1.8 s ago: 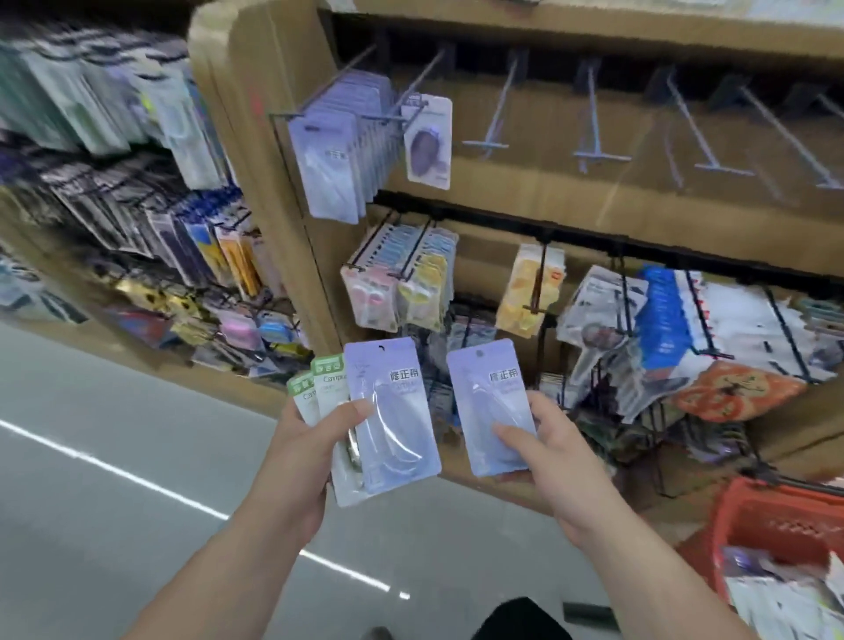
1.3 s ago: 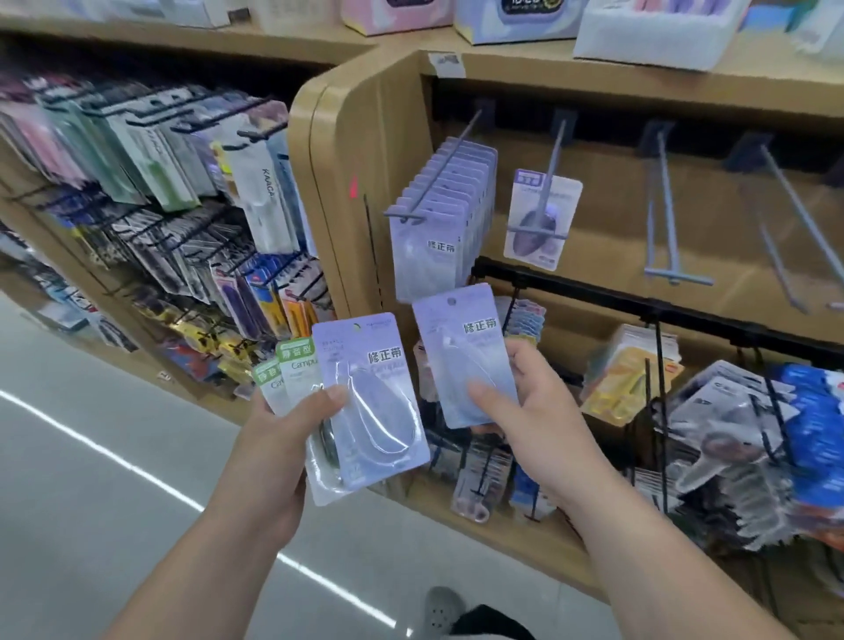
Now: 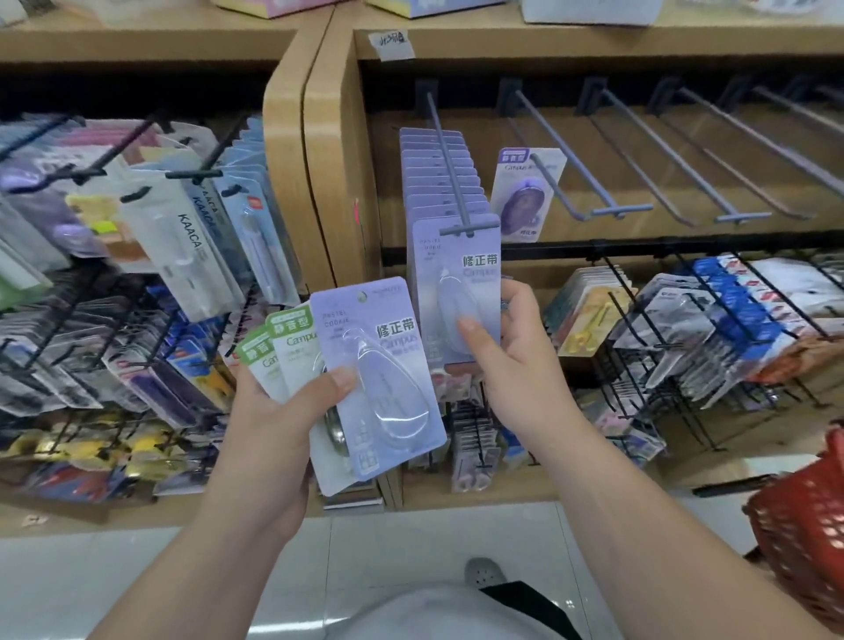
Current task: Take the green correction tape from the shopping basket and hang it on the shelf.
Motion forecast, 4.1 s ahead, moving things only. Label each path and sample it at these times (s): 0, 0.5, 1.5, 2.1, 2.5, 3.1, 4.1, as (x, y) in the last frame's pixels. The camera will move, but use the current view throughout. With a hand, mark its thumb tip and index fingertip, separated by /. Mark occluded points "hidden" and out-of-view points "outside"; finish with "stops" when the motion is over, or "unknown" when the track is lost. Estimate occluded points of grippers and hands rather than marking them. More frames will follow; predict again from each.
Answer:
lavender correction tape pack: (459, 289) (449, 263) hidden hidden hidden hidden hidden
lavender correction tape pack: (378, 376) (383, 367) (470, 305) (450, 273) (453, 267) stops
green correction tape pack: (309, 385) (313, 367) (369, 374) (360, 365) (370, 360) (593, 303) (831, 272)
green correction tape pack: (264, 366) (268, 352) (295, 350) (287, 344) (297, 336) (464, 305) (635, 334)
left hand: (368, 385)/(329, 330) (351, 371)/(331, 320) (372, 364)/(355, 327) (375, 361)/(348, 322) (383, 369)/(367, 321) (537, 328)/(488, 291) (638, 306)/(572, 287)
right hand: (461, 311)/(472, 287) (452, 289)/(459, 270) (466, 314)/(465, 283) (439, 287)/(453, 265) (475, 294)/(507, 264) (532, 358)/(530, 334) (700, 310)/(700, 283)

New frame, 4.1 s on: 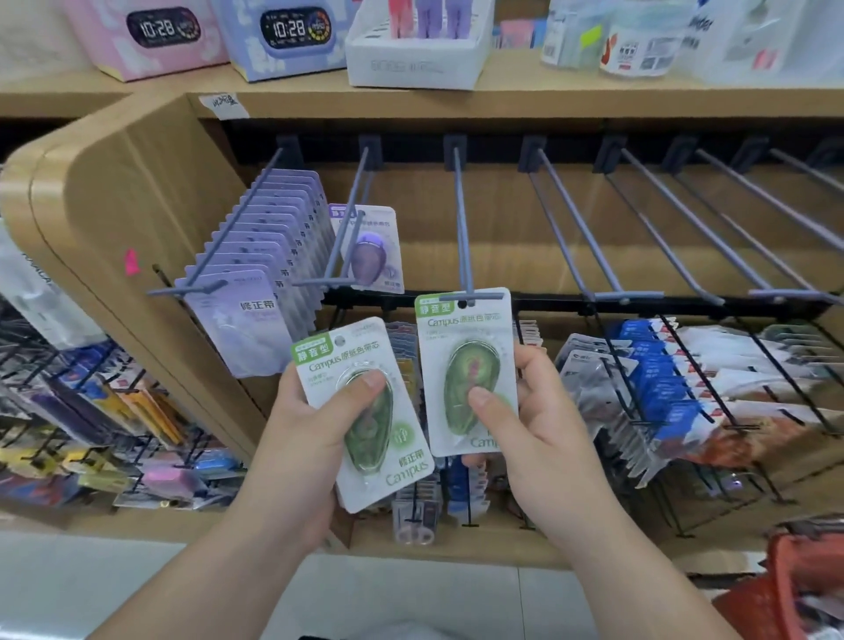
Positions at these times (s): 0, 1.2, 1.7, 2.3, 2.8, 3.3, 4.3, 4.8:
green correction tape pack: (468, 373) (465, 247) (465, 247) (465, 247) (465, 247) (465, 247) (465, 247) hidden
green correction tape pack: (364, 413) (374, 417) (461, 391) (471, 363) (463, 290) (463, 277) (463, 277) hidden
green correction tape pack: hidden hidden (409, 447) (380, 416) (383, 410) (423, 409) (475, 333) (476, 280)
green correction tape pack: hidden hidden hidden hidden hidden hidden (372, 396) (393, 389)
left hand: (380, 382)/(357, 351) (390, 382)/(372, 350) (436, 413)/(427, 364) (392, 396)/(375, 350) (389, 387)/(375, 342) (428, 390)/(402, 350) (374, 369)/(358, 335) (396, 371)/(376, 339)
right hand: (474, 389)/(477, 359) (416, 410)/(443, 367) (452, 415)/(467, 379) (470, 389)/(489, 358) (460, 306)/(477, 308) (405, 432)/(438, 389) (460, 340)/(472, 322) (457, 351)/(475, 321)

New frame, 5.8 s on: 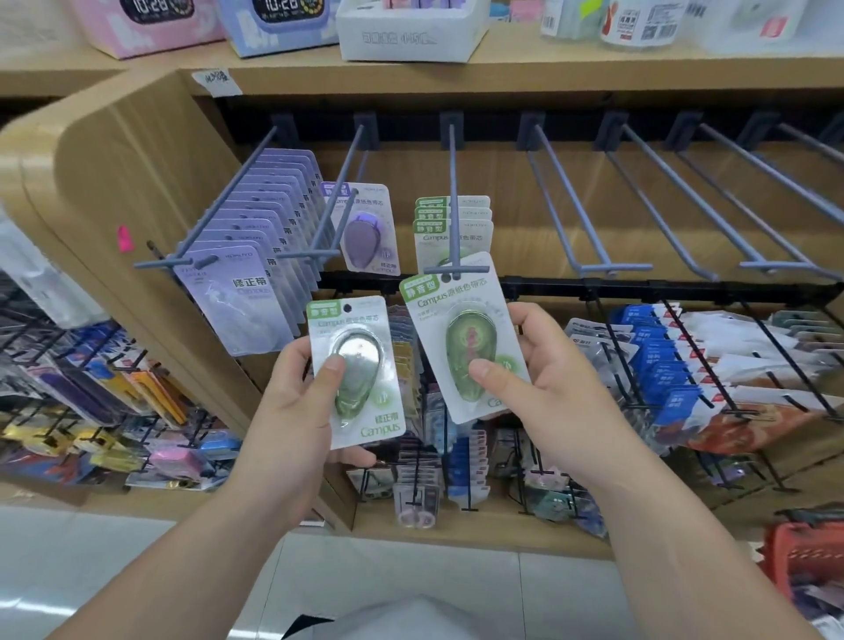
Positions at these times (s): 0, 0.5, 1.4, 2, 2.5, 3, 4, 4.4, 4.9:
green correction tape pack: (467, 338) (477, 328) (497, 314) (498, 317) (491, 298) (479, 270) hidden hidden hidden
green correction tape pack: (356, 371) (353, 355) (417, 346) (432, 336) (435, 310) (451, 282) hidden hidden hidden
left hand: (336, 355)/(344, 339) (348, 371)/(347, 347) (416, 356)/(414, 330) (422, 351)/(425, 326) (417, 326)/(424, 317) (433, 301)/(440, 318) outside/(831, 596) outside/(804, 541) outside/(764, 535)
right hand: (475, 362)/(474, 322) (480, 353)/(489, 322) (506, 339)/(515, 325) (506, 342)/(516, 325) (505, 336)/(499, 319) (483, 314)/(464, 307) outside outside outside

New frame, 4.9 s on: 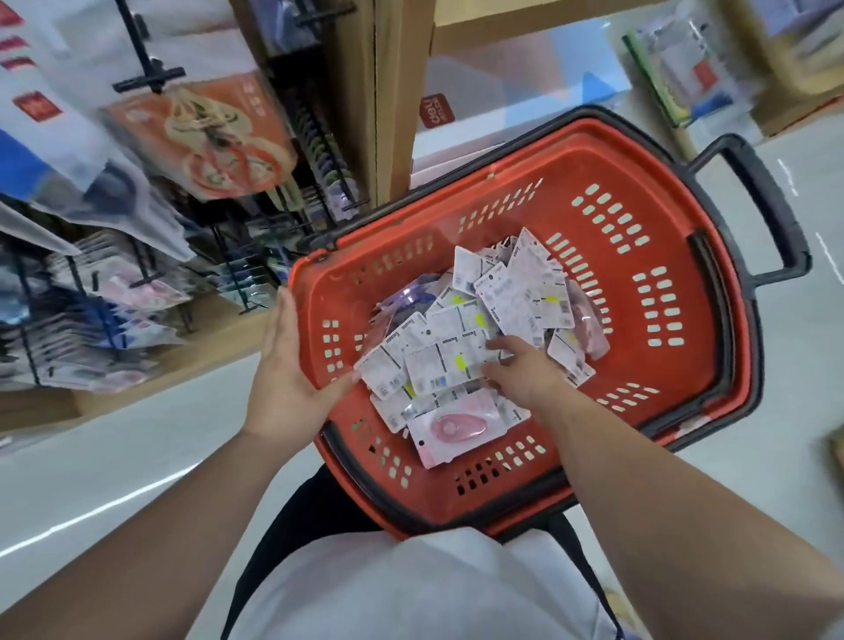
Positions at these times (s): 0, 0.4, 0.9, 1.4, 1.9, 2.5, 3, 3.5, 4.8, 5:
green correction tape pack: (448, 363) (446, 358) (389, 379) (286, 415) (332, 386) (355, 375) (370, 359) hidden hidden hidden
green correction tape pack: hidden hidden hidden hidden (425, 328) (407, 391) (421, 379) (413, 323) hidden hidden
lavender correction tape pack: hidden hidden hidden hidden hidden (503, 289) (527, 298) (459, 350) (425, 300) (396, 304)
green correction tape pack: hidden hidden hidden hidden hidden hidden hidden hidden (471, 349) (439, 351)
lavender correction tape pack: hidden hidden hidden hidden hidden hidden hidden (554, 266) (554, 266) (536, 264)
left hand: (365, 369)/(282, 283) (368, 363)/(281, 310) (389, 402)/(381, 404) (288, 412)/(289, 402) (332, 382)/(332, 365) (414, 377)/(393, 363) (424, 366)/(410, 348) (486, 339)/(446, 321) (498, 344)/(455, 323) (466, 344)/(419, 327)
right hand: (484, 367)/(487, 352) (483, 356)/(475, 338) (415, 344)/(408, 341) (376, 344)/(370, 339) (441, 282)/(447, 296) (484, 309)/(508, 286) (543, 295)/(559, 310) (476, 337)/(495, 351) (491, 318)/(491, 337) (502, 286)/(514, 274)

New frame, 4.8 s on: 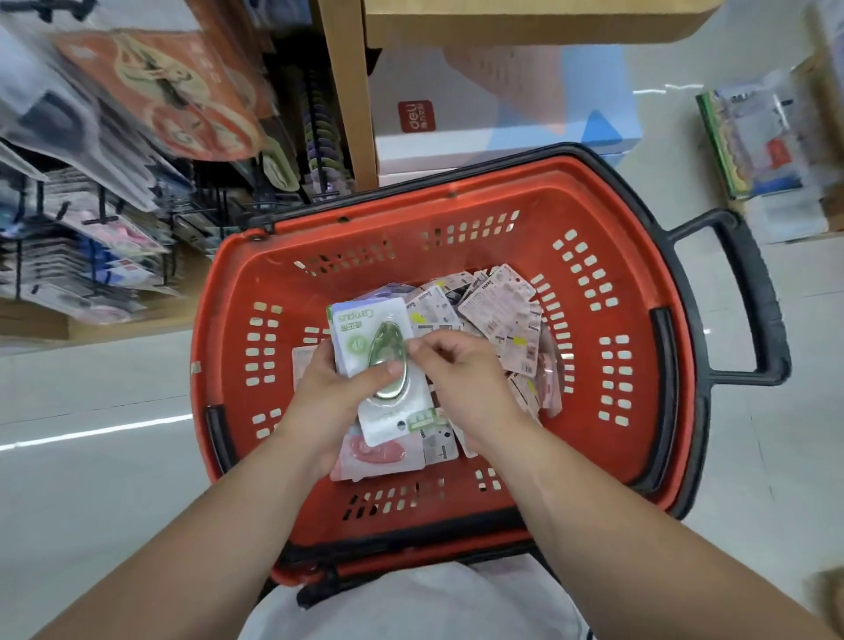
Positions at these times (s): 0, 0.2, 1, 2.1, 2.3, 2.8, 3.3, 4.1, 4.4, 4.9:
lavender correction tape pack: (346, 306) (324, 303) (325, 308) hidden hidden hidden hidden hidden hidden hidden
green correction tape pack: (384, 369) (358, 364) (373, 365) (312, 335) (320, 329) hidden hidden hidden hidden hidden
lavender correction tape pack: (496, 303) (493, 298) (448, 291) (273, 378) (281, 369) (354, 382) (237, 418) (59, 452) (97, 445) (14, 458)
green correction tape pack: hidden hidden hidden hidden (423, 344) (462, 381) (348, 410) (203, 432) (235, 422) (209, 422)
purple correction tape on white card: hidden hidden hidden hidden hidden hidden hidden (326, 362) (341, 348) (263, 397)
left hand: (405, 371)/(380, 338) (383, 363)/(349, 334) (398, 359)/(370, 338) (296, 386)/(279, 346) (303, 378)/(287, 340) (380, 395)/(344, 336) (307, 420)/(293, 363) (160, 445)/(125, 416) (196, 437)/(161, 402) (170, 430)/(111, 382)
right hand: (414, 342)/(411, 362) (455, 313)/(476, 304) (502, 306)/(484, 312) (432, 373)/(424, 325) (466, 347)/(451, 343) (450, 327)/(463, 335) (351, 304)/(358, 336) (359, 347)/(346, 331) (376, 346)/(371, 343) (282, 284)/(284, 313)

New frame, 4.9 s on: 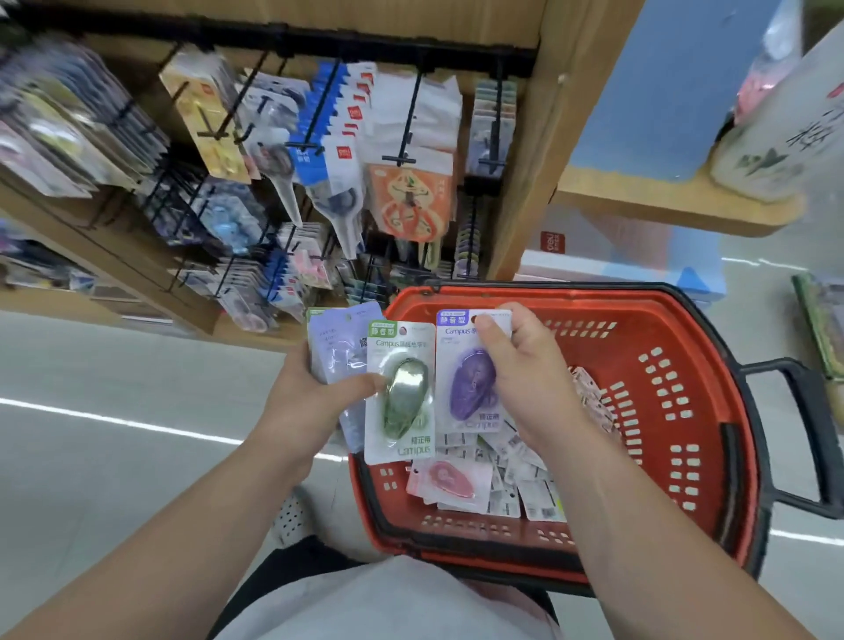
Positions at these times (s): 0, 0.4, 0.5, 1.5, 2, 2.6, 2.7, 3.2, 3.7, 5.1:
lavender correction tape pack: (342, 363) (99, 295) (7, 273) outside outside outside outside outside outside outside
green correction tape pack: (401, 391) (152, 328) (61, 309) outside outside outside outside outside outside outside
purple correction tape on white card: (472, 371) (212, 323) (134, 310) outside outside outside outside outside stops
left hand: (384, 386)/(354, 349) (120, 320)/(138, 277) (31, 304)/(52, 260) outside outside outside outside outside outside outside
right hand: (480, 319)/(477, 335) (242, 278)/(229, 275) (170, 263)/(154, 259) outside outside outside outside outside outside outside

